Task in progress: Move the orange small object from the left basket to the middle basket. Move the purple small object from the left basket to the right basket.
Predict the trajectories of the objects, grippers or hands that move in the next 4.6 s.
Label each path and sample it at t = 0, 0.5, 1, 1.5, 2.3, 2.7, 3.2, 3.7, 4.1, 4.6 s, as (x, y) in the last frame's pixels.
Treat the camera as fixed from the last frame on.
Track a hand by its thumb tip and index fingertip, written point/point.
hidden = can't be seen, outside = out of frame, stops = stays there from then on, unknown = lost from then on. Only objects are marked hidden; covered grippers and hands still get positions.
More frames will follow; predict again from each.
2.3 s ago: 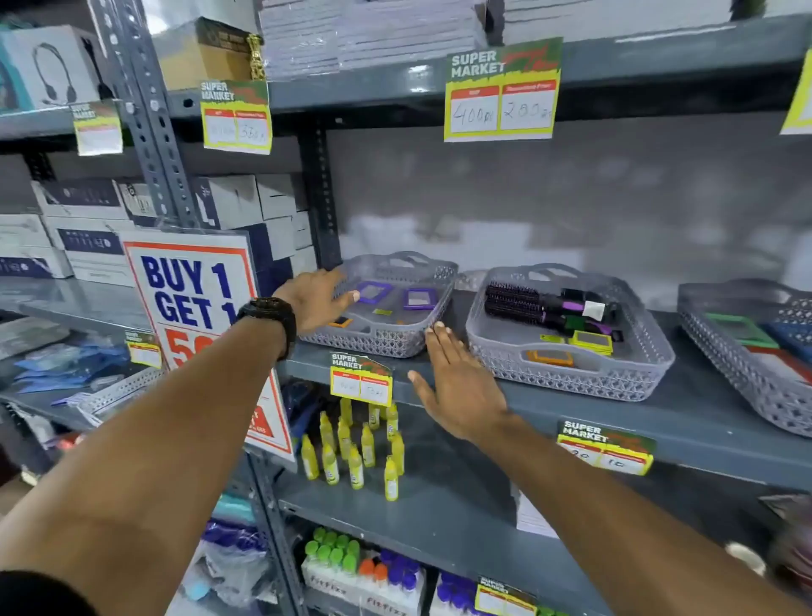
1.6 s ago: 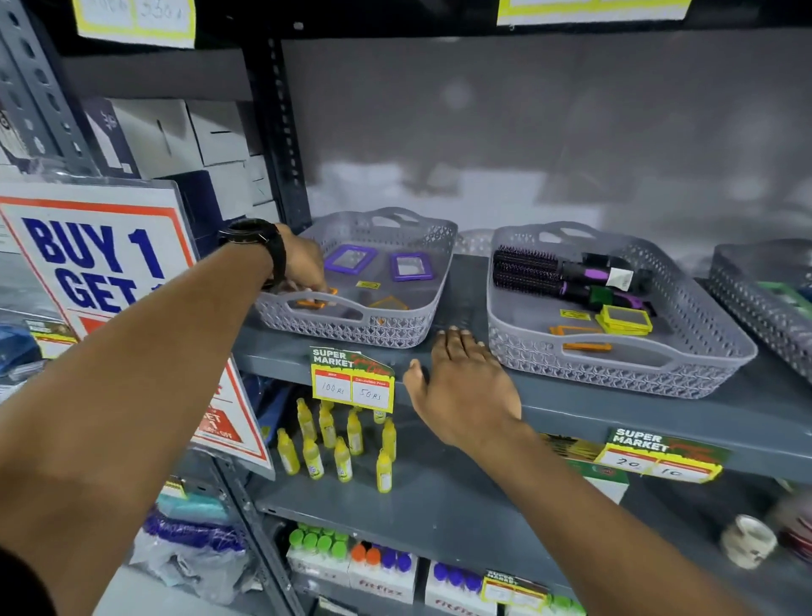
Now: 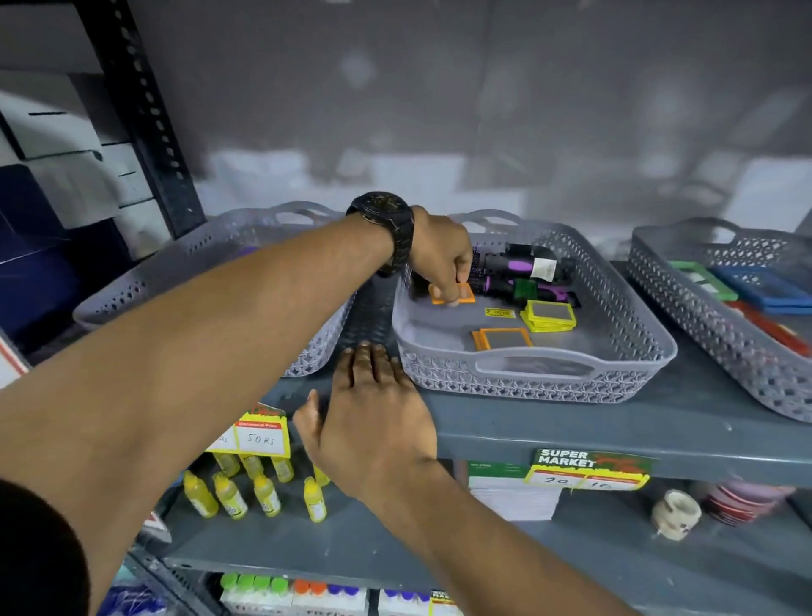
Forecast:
small orange-framed mirror: (453, 293) (451, 302) (448, 313) (448, 313) (448, 313) (448, 313) (448, 313) (448, 313) hidden hidden
small orange-framed mirror: (281, 324) (281, 324) (281, 324) (283, 323) (416, 259) (447, 284) (450, 306) stops
right hand: (315, 393)/(356, 345) (316, 392)/(357, 344) (313, 395)/(355, 350) (314, 396)/(357, 354) (315, 393)/(359, 349) (315, 394)/(359, 347) (316, 394)/(358, 346) (313, 394)/(355, 349) (328, 383)/(350, 330) (292, 273)/(295, 242)

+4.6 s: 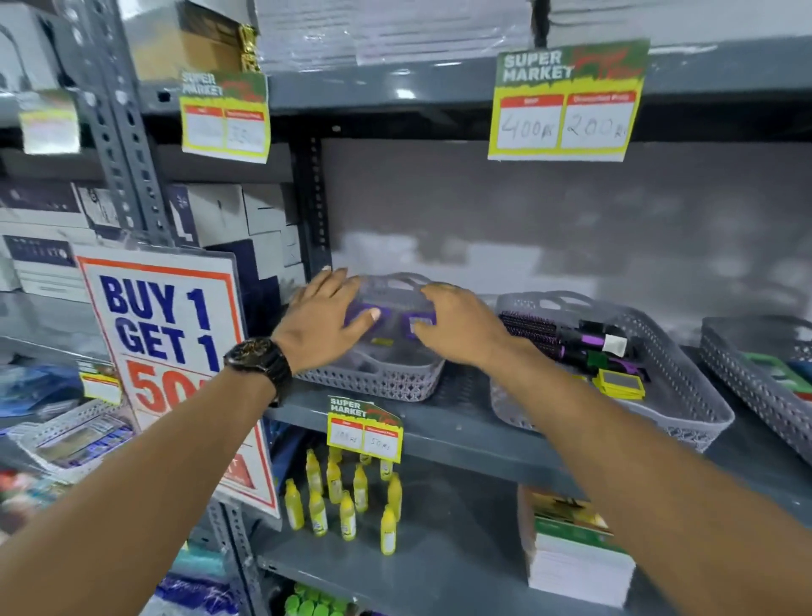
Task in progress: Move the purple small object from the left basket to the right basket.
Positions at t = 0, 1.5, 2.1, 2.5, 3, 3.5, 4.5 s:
purple-framed mirror: (416, 324) (435, 299) (674, 328) outside outside outside outside
left hand: (372, 309)/(356, 273) (396, 322)/(378, 281) (583, 376)/(547, 312) (800, 430)/(730, 350) outside/(783, 395) (810, 459)/(745, 373) (365, 348)/(351, 311)
right hand: (421, 324)/(422, 303) (434, 324)/(426, 295) (662, 363)/(640, 312) outside outside outside (388, 317)/(390, 286)

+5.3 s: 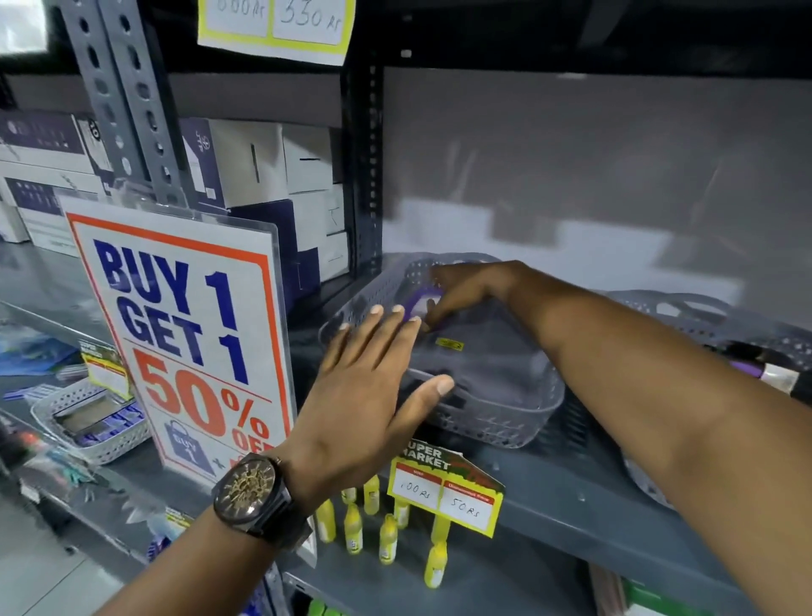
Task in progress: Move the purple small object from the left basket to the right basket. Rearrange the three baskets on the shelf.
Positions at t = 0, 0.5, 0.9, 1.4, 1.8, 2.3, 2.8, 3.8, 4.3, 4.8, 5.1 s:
purple-framed mirror: (422, 305) (634, 292) outside outside outside outside stops
gray plastic basket with yellow sticker: (450, 351) (450, 351) (450, 351) (450, 351) (450, 351) (450, 351) (450, 351) (445, 346) (431, 339) stops
gray plastic basket with hairbrushes: (717, 381) (717, 381) (717, 381) (717, 381) (717, 381) (717, 381) (717, 381) (717, 381) (717, 381) (770, 433) (776, 428)
left hand: (439, 376)/(415, 310) (706, 446)/(626, 339) outside outside outside outside (647, 386)/(563, 309) (350, 332)/(341, 323) (544, 322)/(535, 291) (644, 391)/(634, 413) (618, 390)/(634, 408)
right hand: (422, 326)/(427, 290) (654, 330)/(627, 262) outside outside outside outside (698, 368)/(679, 311) (556, 367)/(549, 348) (713, 344)/(721, 325) outside outside

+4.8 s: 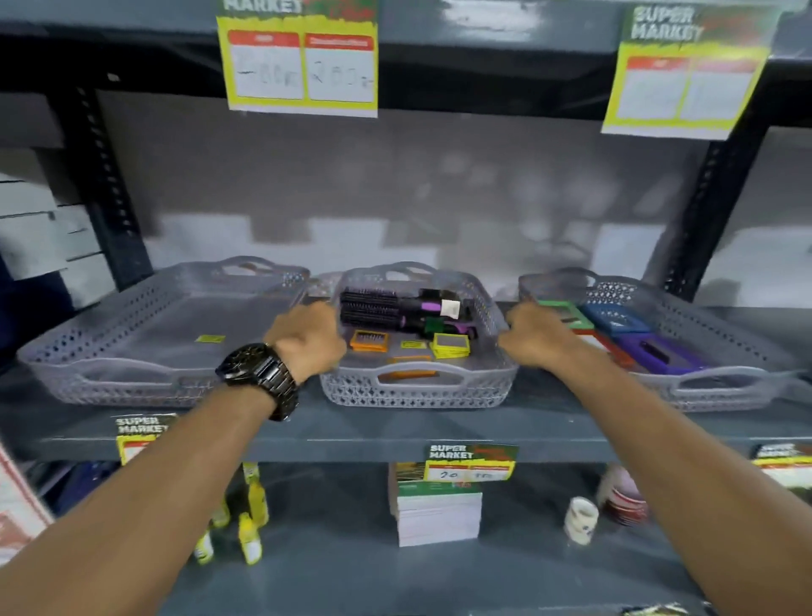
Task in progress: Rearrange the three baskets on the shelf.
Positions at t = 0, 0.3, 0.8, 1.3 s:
gray plastic basket with colorful mirrors: (653, 343) (653, 343) (653, 343) (616, 343)
left hand: (334, 333)/(324, 349) (320, 336)/(322, 345) (474, 305)/(466, 294) (603, 334)/(584, 342)
right hand: (506, 333)/(513, 345) (502, 332)/(503, 334) (605, 309)/(595, 312) (716, 319)/(710, 321)

